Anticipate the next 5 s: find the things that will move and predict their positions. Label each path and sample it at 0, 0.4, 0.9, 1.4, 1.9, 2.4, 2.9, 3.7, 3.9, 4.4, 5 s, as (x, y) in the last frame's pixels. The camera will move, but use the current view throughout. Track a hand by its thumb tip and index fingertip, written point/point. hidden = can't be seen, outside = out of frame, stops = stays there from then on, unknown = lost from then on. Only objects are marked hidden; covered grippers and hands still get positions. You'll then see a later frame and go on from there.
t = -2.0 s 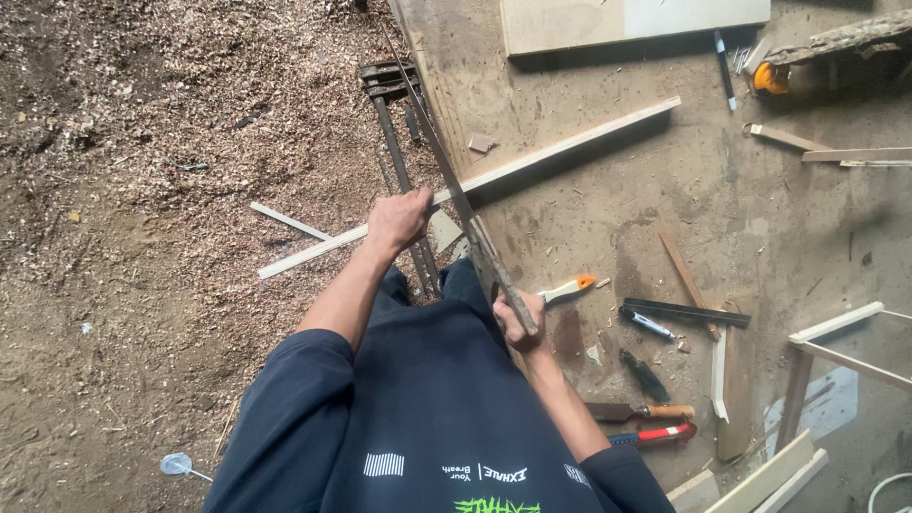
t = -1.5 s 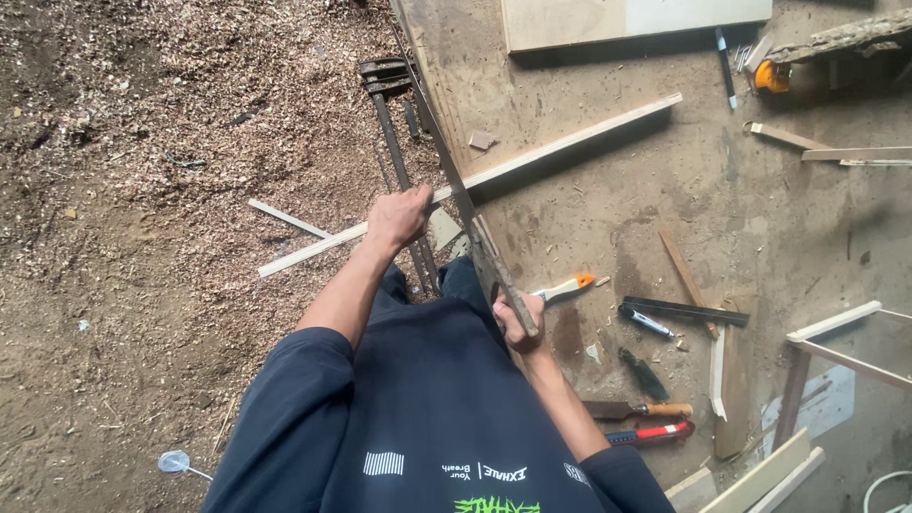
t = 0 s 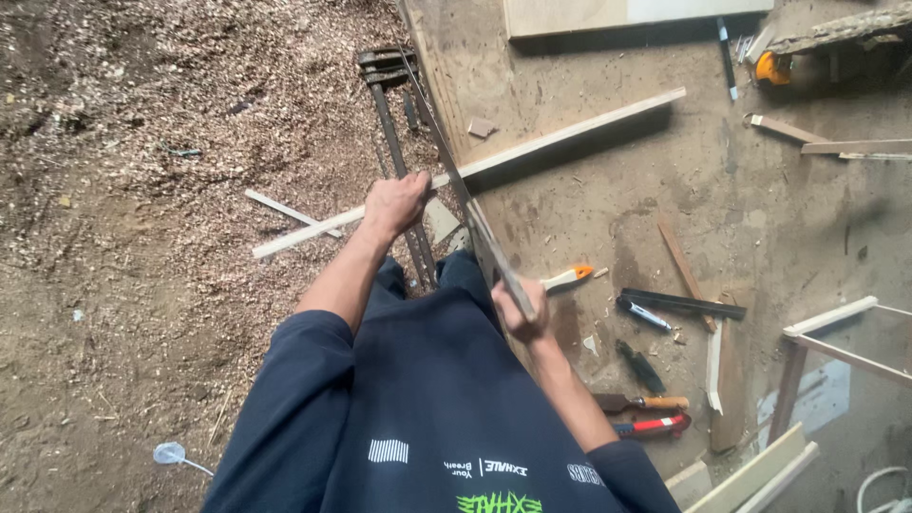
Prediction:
hand saw with wooden handle: (462, 194) (460, 193) (465, 207) (469, 207) (466, 189) (460, 186) (469, 214) (467, 210) (469, 211) (461, 202) (474, 219)
right hand: (501, 299)/(500, 307) (497, 298)/(498, 304) (503, 301)/(501, 310) (506, 314)/(504, 322) (495, 280)/(495, 289) (495, 288)/(495, 297) (500, 313)/(500, 319) (501, 309)/(498, 316) (501, 306)/(498, 318) (487, 289)/(489, 298) (516, 323)/(512, 334)

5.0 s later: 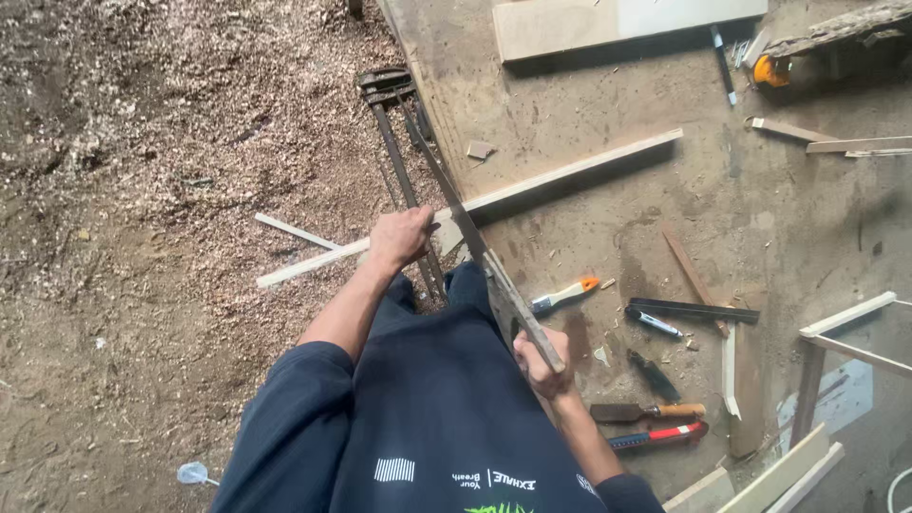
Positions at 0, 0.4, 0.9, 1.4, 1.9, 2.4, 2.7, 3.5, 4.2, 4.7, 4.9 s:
hand saw with wooden handle: (473, 241) (461, 222) (460, 213) (459, 215) (462, 212) (472, 226) (492, 265) (476, 238) (488, 268) (486, 264) (478, 241)
long thin pale wooden strip: (472, 205) (472, 206) (475, 203) (475, 209) (479, 206) (477, 204) (477, 206) (470, 180) (472, 199) stops
right hand: (520, 342)/(517, 353) (498, 307)/(496, 317) (497, 296)/(494, 301) (491, 292)/(490, 297) (496, 293)/(495, 303) (514, 314)/(512, 326) (541, 372)/(535, 381) (516, 323)/(519, 330) (539, 378)/(534, 389) (535, 375)/(534, 380) (511, 329)/(514, 336)

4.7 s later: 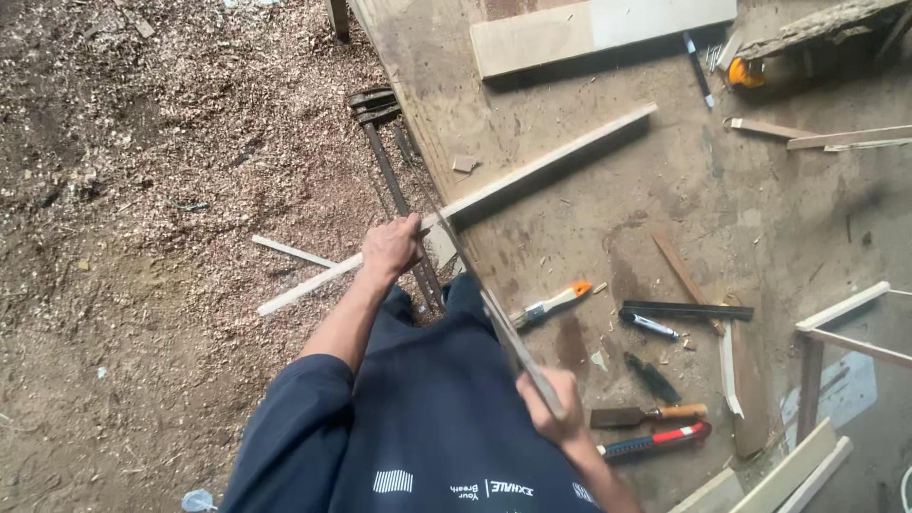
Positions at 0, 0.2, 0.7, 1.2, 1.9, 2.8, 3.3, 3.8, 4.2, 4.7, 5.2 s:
hand saw with wooden handle: (470, 271) (461, 249) (469, 258) (470, 259) (449, 245) (450, 237) (443, 220) (456, 226) (473, 257) stops
long thin pale wooden strip: (457, 207) (461, 207) (451, 189) (460, 191) (450, 205) (452, 208) (458, 206) stops
right hand: (525, 379)/(525, 384) (498, 334)/(502, 341) (519, 346)/(518, 355) (513, 354)/(513, 357) (488, 322)/(489, 328) (489, 316)/(488, 331) (482, 299)/(480, 310) (499, 308)/(501, 333) (525, 355)/(521, 365) stops

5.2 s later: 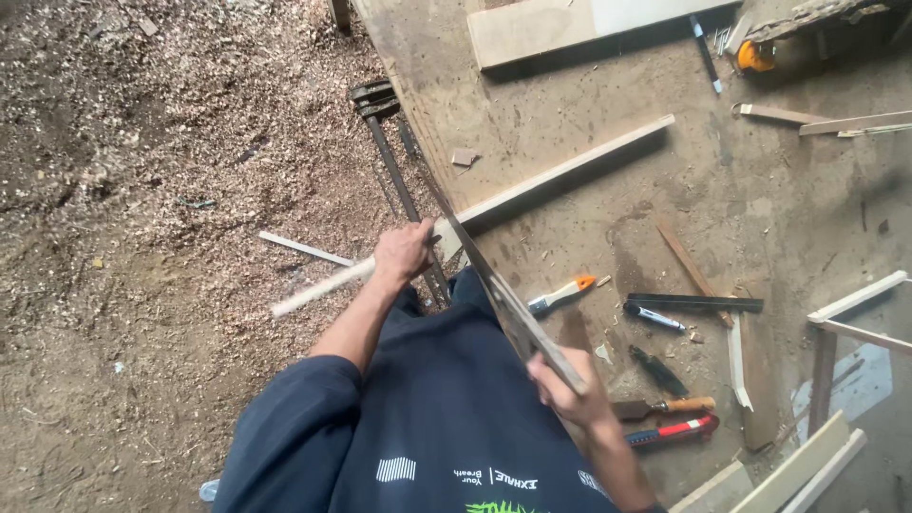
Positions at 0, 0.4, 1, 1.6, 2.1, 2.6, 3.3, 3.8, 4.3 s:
hand saw with wooden handle: (482, 268) (487, 279) (486, 273) (470, 248) (467, 240) (468, 235) (458, 229) (459, 242) (464, 244)
right hand: (533, 361)/(533, 373) (540, 375)/(545, 391) (546, 365)/(543, 380) (508, 325)/(507, 337) (508, 318)/(508, 334) (507, 308)/(507, 323) (497, 312)/(496, 324) (499, 315)/(498, 319) (504, 333)/(500, 341)

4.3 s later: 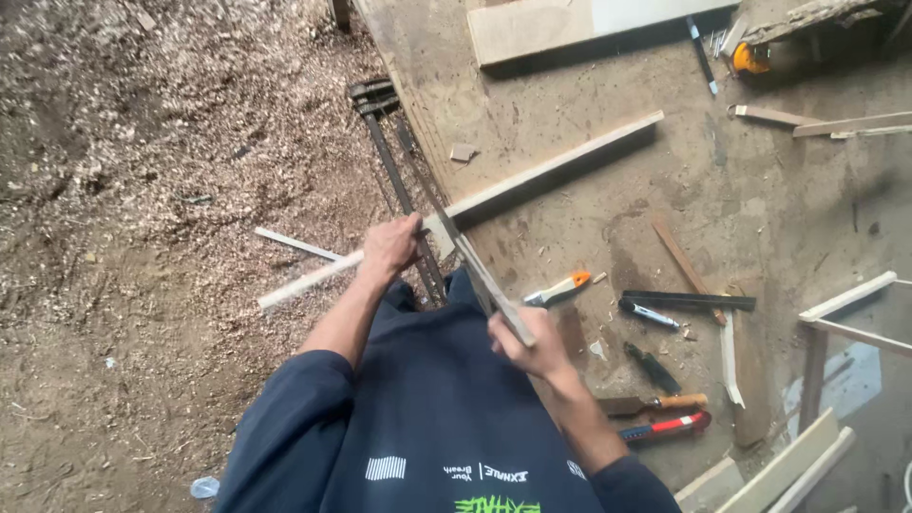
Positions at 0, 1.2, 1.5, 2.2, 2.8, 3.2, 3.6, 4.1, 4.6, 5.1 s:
hand saw with wooden handle: (455, 237) (474, 260) (460, 233) (476, 250) (474, 245) (475, 260) (466, 245) (467, 234) (463, 231) (461, 229)
left hand: (413, 230)/(412, 230) (418, 231)/(416, 231) (423, 230)/(420, 230) (421, 222)/(422, 210) (424, 222)/(426, 214) (422, 226)/(421, 217) (429, 220)/(422, 213) (424, 217)/(425, 211) (437, 215)/(427, 214) (428, 214)/(423, 214)
right hand: (496, 324)/(493, 332) (524, 346)/(524, 356) (501, 323)/(491, 324) (536, 330)/(527, 333) (519, 329)/(511, 329) (518, 342)/(513, 343) (503, 320)/(497, 321) (504, 318)/(499, 320) (496, 309)/(490, 312) (493, 308)/(489, 307)

